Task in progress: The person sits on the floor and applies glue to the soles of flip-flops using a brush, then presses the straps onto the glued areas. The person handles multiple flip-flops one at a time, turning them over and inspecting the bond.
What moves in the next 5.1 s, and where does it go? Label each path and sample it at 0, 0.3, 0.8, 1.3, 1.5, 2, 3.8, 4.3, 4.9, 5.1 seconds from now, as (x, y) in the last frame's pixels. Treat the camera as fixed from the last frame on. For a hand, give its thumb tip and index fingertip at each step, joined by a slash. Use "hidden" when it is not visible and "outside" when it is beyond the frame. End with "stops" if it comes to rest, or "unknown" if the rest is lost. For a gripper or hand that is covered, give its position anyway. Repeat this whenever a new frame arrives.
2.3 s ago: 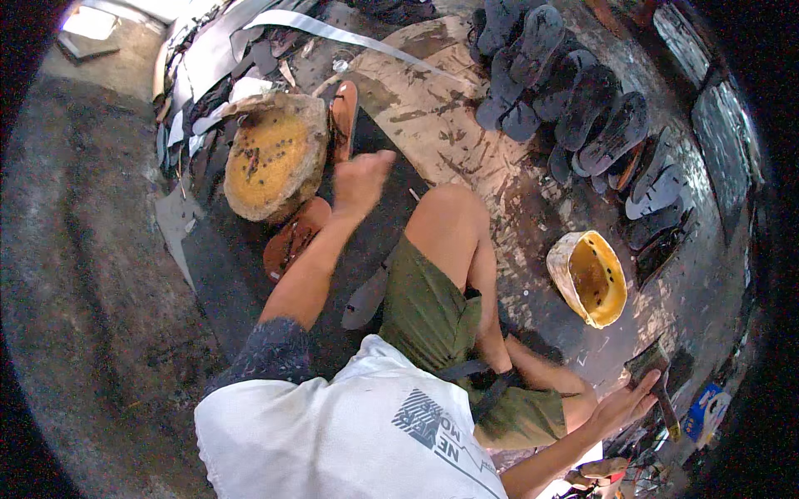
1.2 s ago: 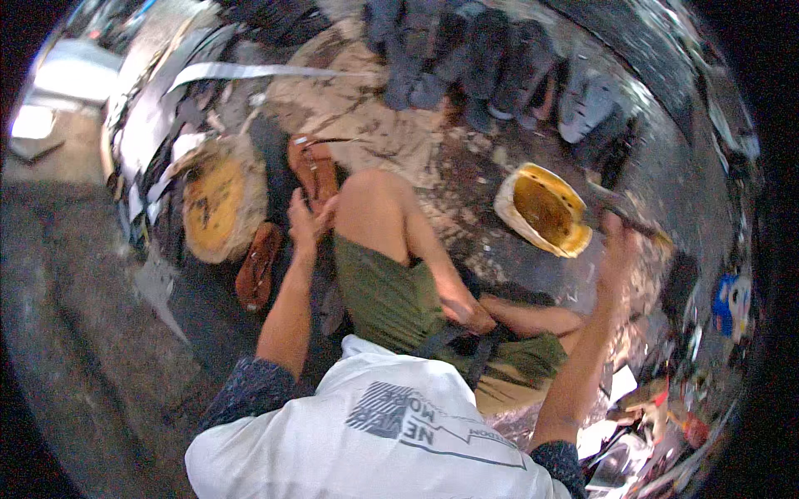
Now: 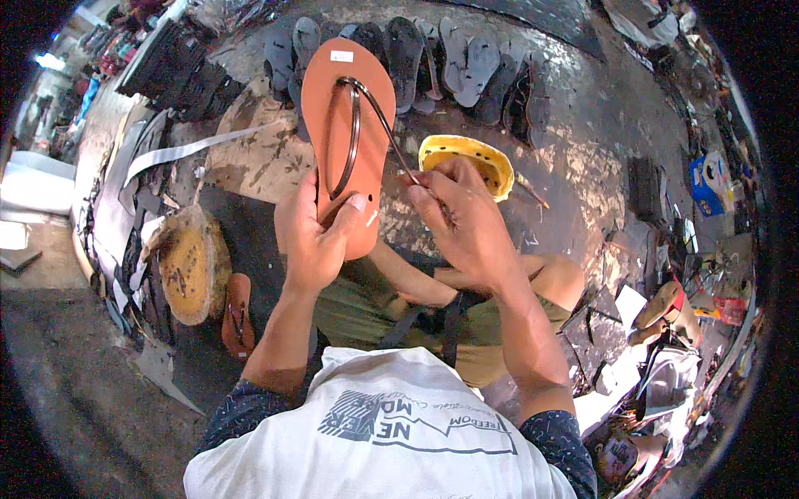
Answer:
brown flip-flop with dark straps and grey sole: (348, 147) (347, 134) (337, 121) (360, 137) (387, 156) (424, 228) (346, 169) (359, 158) (416, 198) (398, 186)
glue brush with yellow-tipped handle: (522, 186) (522, 186) (522, 186) (522, 186) (522, 186) hidden (463, 176) (625, 159) (521, 134) (554, 117)
left hand: (357, 196)/(345, 176) (362, 197)/(342, 159) (364, 194)/(336, 155) (372, 209)/(357, 166) (381, 224)/(373, 181) (354, 252)/(381, 239) (302, 163)/(347, 151) (320, 157)/(362, 144) (361, 187)/(393, 164) (332, 201)/(367, 171)
right hand: (421, 195)/(422, 175) (402, 190)/(410, 178) (393, 194)/(405, 179) (393, 202)/(407, 184) (424, 191)/(432, 163) (470, 153)/(454, 112) (457, 175)/(468, 166) (606, 165)/(610, 162) (464, 147)/(488, 129) (512, 120)/(526, 109)

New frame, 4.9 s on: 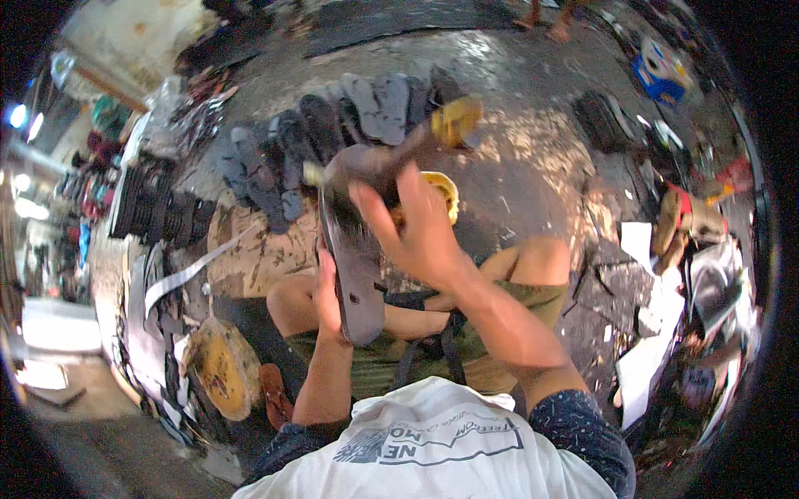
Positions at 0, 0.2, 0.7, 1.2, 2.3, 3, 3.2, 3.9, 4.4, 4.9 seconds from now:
brown flip-flop with dark straps and grey sole: (353, 249) (333, 246) (327, 248) (324, 234) (299, 212) (343, 221) (339, 223) (346, 217) (386, 159) hidden
glue brush with yellow-tipped handle: (397, 156) (426, 120) (385, 170) (359, 223) (379, 272) (392, 231) (388, 269) (376, 227) (606, 246) (588, 196)
left hand: (314, 257)/(335, 228) (295, 278)/(316, 242) (281, 273)/(304, 238) (290, 245)/(323, 221) (260, 218)/(291, 183) (302, 224)/(315, 192) (306, 215)/(329, 186) (309, 223)/(330, 197) (362, 149)/(386, 142) (253, 185)/(275, 195)
right hand: (360, 192)/(375, 166) (391, 146)/(404, 127) (359, 211)/(365, 181) (359, 244)/(356, 222) (361, 299)/(359, 271) (369, 278)/(361, 249) (377, 298)/(365, 275) (373, 259)/(380, 234) (592, 248)/(599, 226) (568, 203)/(575, 193)

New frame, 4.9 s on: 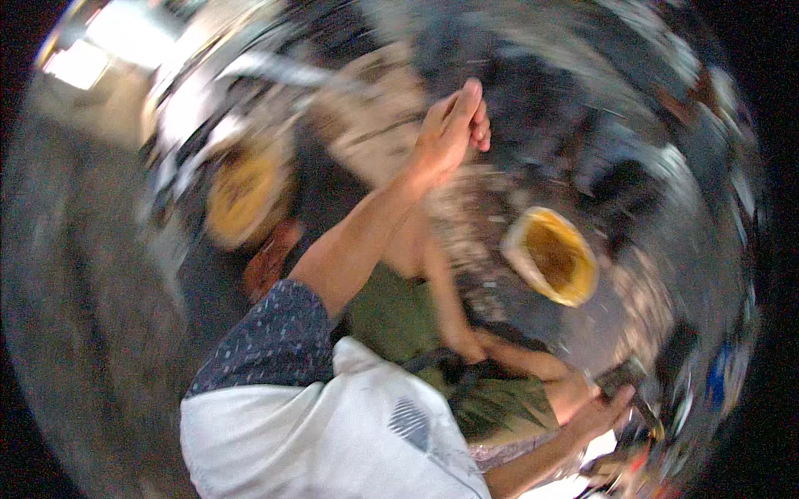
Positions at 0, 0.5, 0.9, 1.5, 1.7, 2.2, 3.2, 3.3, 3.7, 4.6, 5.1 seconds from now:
brown flip-flop with dark straps and grey sole: (270, 259) (284, 245) (273, 248) (387, 247) (378, 242) (363, 241) (470, 257) (456, 258) (464, 258) (466, 203) (465, 192)
glue brush with yellow-tipped handle: (633, 393) (653, 314) (557, 256) (681, 368) (682, 369) (663, 355) (645, 226) (619, 259) (590, 267) (502, 302) (445, 355)
left hand: (471, 93)/(477, 123) (278, 267)/(268, 259) (256, 259)/(254, 253) (352, 265)/(342, 235) (348, 290)/(343, 253) (353, 279)/(350, 241) (402, 245)/(452, 228) (395, 229)/(449, 220) (398, 229)/(465, 225) (421, 166)/(482, 175) (426, 156)/(482, 167)
right hand: (625, 387)/(632, 383) (628, 318)/(643, 301) (549, 255)/(564, 243) (673, 360)/(683, 348) (677, 363)/(678, 355) (661, 356)/(663, 350) (605, 220)/(626, 211) (584, 249)/(609, 234) (535, 272)/(561, 248) (461, 321)/(481, 288) (435, 351)/(448, 328)

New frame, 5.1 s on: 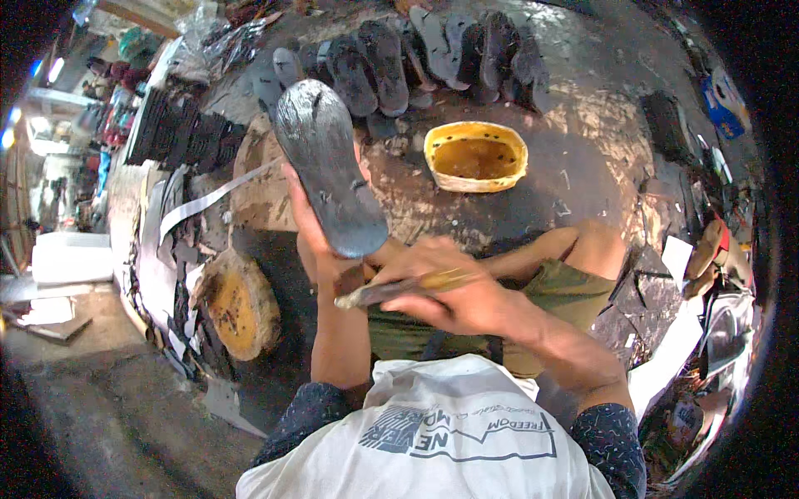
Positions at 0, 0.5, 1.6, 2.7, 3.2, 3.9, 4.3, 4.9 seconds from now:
brown flip-flop with dark straps and grey sole: (328, 168) (354, 174) (373, 193) (345, 167) (405, 67) hidden hidden hidden
brown flip-flop with dark straps and grey sole: hidden hidden hidden hidden hidden (362, 347) (364, 335) (514, 226)
glue brush with yellow-tipped handle: (402, 287) (410, 189) (440, 155) (428, 208) (610, 200) (582, 150) (557, 142) (562, 138)
left hand: (288, 172)/(332, 143) (296, 187)/(338, 147) (324, 213)/(359, 181) (310, 170)/(352, 143) (363, 66)/(394, 55) (308, 334)/(299, 331) (377, 338)/(360, 326) (495, 246)/(486, 207)
right hand: (389, 290)/(382, 265) (401, 218)/(403, 168) (411, 175)/(424, 152) (393, 254)/(394, 225) (579, 198)/(585, 184) (576, 177)/(572, 138) (547, 147)/(564, 135) (578, 137)/(533, 119)

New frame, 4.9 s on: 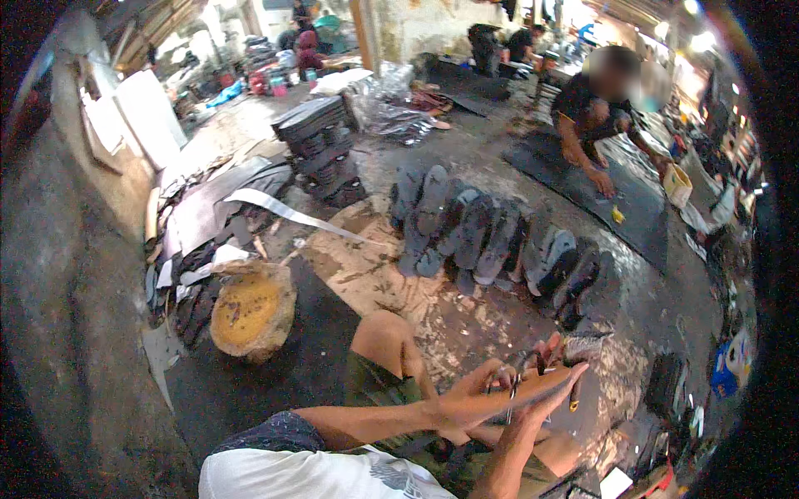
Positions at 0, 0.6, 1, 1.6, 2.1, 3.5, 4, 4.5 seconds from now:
brown flip-flop with dark straps and grey sole: (518, 397) (532, 399) (498, 354) (485, 305) (515, 312) (499, 347) (495, 343) (497, 314)
glue brush with yellow-tipped handle: (577, 362) (596, 373) (657, 375) (647, 322) (727, 369) (603, 318) (555, 333) (522, 346)
left hand: (496, 404)/(506, 378) (490, 428)/(504, 395) (464, 343)/(484, 347) (442, 298)/(460, 297) (478, 291)/(509, 302) (453, 335)/(481, 328) (450, 327)/(477, 322) (452, 294)/(484, 294)
right hand: (587, 365)/(568, 342) (589, 365)/(583, 361) (644, 362)/(645, 363) (638, 327)/(642, 332) (712, 363)/(708, 359) (575, 317)/(586, 315) (522, 343)/(537, 330) (493, 355)/(509, 341)

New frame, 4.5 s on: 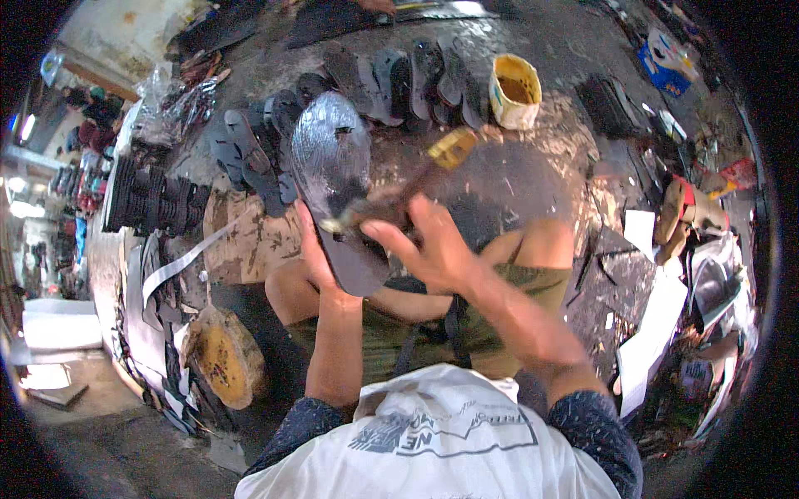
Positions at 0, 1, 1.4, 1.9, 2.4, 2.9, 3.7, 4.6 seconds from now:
brown flip-flop with dark straps and grey sole: (338, 191) (349, 195) (355, 191) (379, 211) (364, 223) (361, 208) (257, 134) (360, 79)
glue brush with yellow-tipped handle: (399, 193) (407, 231) (404, 226) (417, 179) (452, 152) (406, 189) (565, 184) (650, 270)
left hand: (292, 209)/(322, 178) (309, 200)/(344, 173) (319, 192)/(344, 167) (333, 223)/(356, 194) (316, 240)/(352, 209) (317, 222)/(356, 197) (243, 162)/(260, 147) (392, 109)/(406, 111)
right hand: (376, 230)/(383, 200) (374, 240)/(385, 212) (375, 247)/(377, 222) (387, 216)/(399, 184) (404, 170)/(424, 143) (383, 228)/(387, 200) (541, 187)/(549, 170) (650, 268)/(640, 264)

